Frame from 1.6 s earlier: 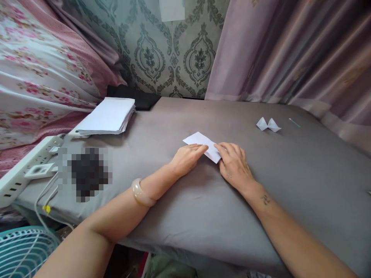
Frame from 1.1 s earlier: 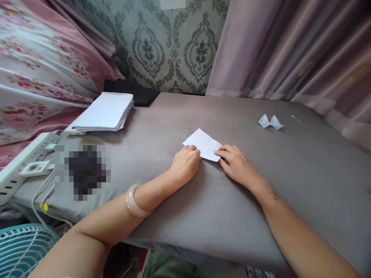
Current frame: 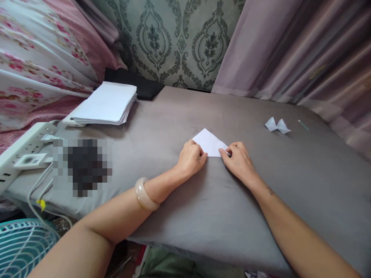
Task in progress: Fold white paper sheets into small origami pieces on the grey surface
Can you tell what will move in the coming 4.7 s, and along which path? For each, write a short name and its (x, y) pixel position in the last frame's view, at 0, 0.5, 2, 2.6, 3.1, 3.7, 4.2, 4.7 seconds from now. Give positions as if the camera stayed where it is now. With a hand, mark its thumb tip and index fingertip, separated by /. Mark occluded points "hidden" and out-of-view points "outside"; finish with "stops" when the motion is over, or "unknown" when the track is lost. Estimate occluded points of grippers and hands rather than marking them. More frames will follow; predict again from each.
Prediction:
left hand: (206, 154)/(203, 158) (205, 154)/(203, 155) (193, 141)/(191, 142) (202, 160)/(204, 153) (202, 155)/(211, 156) (212, 152)/(210, 151) (212, 150)/(207, 151) (212, 151)/(204, 150)
right hand: (221, 150)/(224, 155) (221, 150)/(225, 155) (208, 164)/(208, 154) (217, 152)/(212, 151) (220, 155)/(212, 156) (230, 163)/(215, 163) (230, 163)/(216, 162) (233, 164)/(214, 159)

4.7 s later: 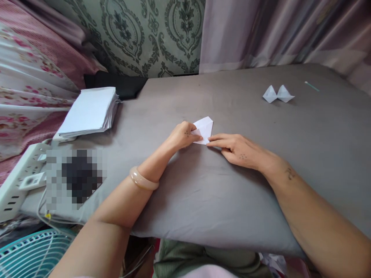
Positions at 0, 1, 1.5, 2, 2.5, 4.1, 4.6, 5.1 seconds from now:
white origami paper sheet: (202, 130) (202, 130) (202, 130) (202, 130) (202, 130) (195, 133) (195, 134) (200, 127)
left hand: (202, 138)/(194, 139) (201, 136)/(193, 133) (195, 131)/(195, 133) stops
right hand: (226, 148)/(205, 147) (222, 149)/(205, 148) (221, 150)/(205, 148) (219, 149)/(207, 151) (217, 149)/(203, 146) (213, 149)/(201, 144) (206, 143)/(201, 145) (203, 142)/(199, 144)

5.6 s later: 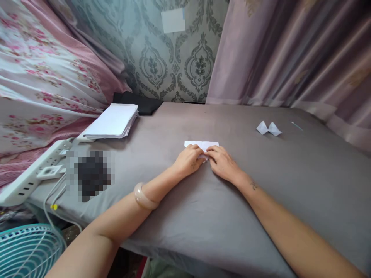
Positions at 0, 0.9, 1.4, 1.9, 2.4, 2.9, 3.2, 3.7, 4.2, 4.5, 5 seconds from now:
left hand: (204, 158)/(205, 156) (205, 159)/(202, 158) (206, 159)/(202, 159) (205, 159)/(200, 142) (206, 161)/(199, 147) (206, 161)/(201, 148) (206, 161)/(200, 151) (205, 160)/(203, 149) (205, 160)/(204, 150) (205, 159)/(202, 151) (201, 162)/(191, 152)
right hand: (210, 157)/(202, 156) (208, 143)/(200, 142) (205, 149)/(201, 146) (203, 150)/(197, 150) (217, 147)/(212, 146) (218, 148)/(211, 149) (220, 149)/(211, 151) (227, 152)/(217, 152) (230, 145)/(222, 146) (214, 147)/(205, 146) (201, 155)/(198, 149)

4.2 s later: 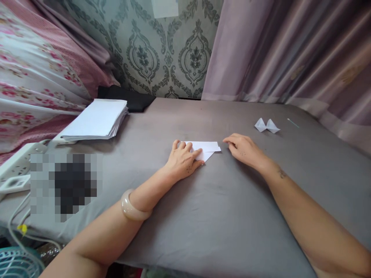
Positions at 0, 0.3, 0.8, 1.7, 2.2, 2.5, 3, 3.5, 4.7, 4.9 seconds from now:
white origami paper sheet: (205, 150) (202, 150) (195, 148) (202, 148) (205, 144) (209, 144) (208, 151) stops
left hand: (204, 161)/(202, 150) (204, 160)/(200, 151) (199, 164)/(188, 153) (188, 140)/(187, 141) (196, 142)/(192, 137) (194, 144)/(193, 146) (194, 156)/(194, 158) (193, 152)/(187, 158) (189, 152)/(186, 149) (189, 153)/(204, 147)
right hand: (230, 144)/(221, 145) (213, 147)/(203, 146) (199, 156)/(196, 149) (214, 148)/(211, 132) (223, 144)/(221, 129) (229, 145)/(226, 146) (227, 158)/(221, 160) (225, 153)/(225, 158) (224, 154)/(228, 158) (225, 155)/(228, 156)

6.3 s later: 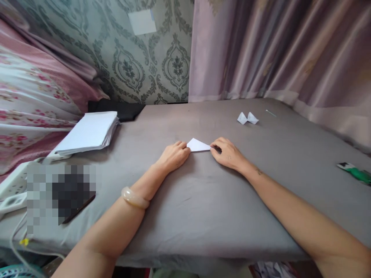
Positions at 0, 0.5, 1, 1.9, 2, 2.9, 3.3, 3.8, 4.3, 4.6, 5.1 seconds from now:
white origami paper sheet: (198, 145) (213, 144) (203, 158) (176, 146) (176, 146) (181, 152) (182, 152) (182, 154) (179, 153) (179, 157) (175, 156)
left hand: (190, 152)/(187, 155) (203, 153)/(203, 156) (197, 145)/(198, 144) (173, 133)/(176, 127) (173, 134)/(175, 127) (178, 136)/(179, 129) (178, 135)/(180, 129) (172, 130)/(179, 130) (171, 129)/(175, 132) (172, 130)/(175, 131) (170, 130)/(172, 135)
right hand: (212, 149)/(210, 149) (214, 138)/(212, 134) (204, 152)/(206, 142) (179, 140)/(171, 126) (180, 140)/(171, 126) (181, 129)/(179, 129) (178, 128)/(179, 129) (176, 130)/(187, 130) (170, 136)/(173, 133) (172, 133)/(175, 133) (172, 137)/(172, 131)

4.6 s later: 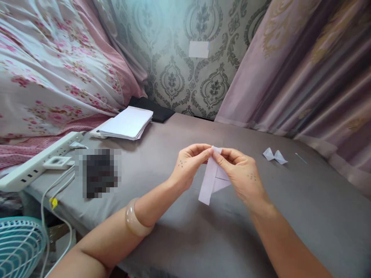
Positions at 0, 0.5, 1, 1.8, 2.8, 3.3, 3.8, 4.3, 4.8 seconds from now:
white origami paper sheet: (213, 176) (209, 174) (203, 170) (208, 178) (214, 188) (228, 192) (219, 180) (216, 144) (219, 140)
left hand: (214, 150)/(214, 150) (213, 149)/(211, 153) (210, 146)/(211, 150) (214, 150)/(211, 155) (213, 166)/(206, 167) (227, 168)/(225, 169) (224, 161)/(220, 164) (218, 128)/(216, 130) (221, 128)/(222, 128)
right hand: (213, 152)/(212, 152) (211, 155)/(210, 149) (216, 165)/(207, 147) (212, 156)/(209, 158) (217, 185)/(205, 178) (223, 188)/(220, 189) (229, 174)/(233, 174) (223, 138)/(218, 129) (224, 134)/(221, 127)

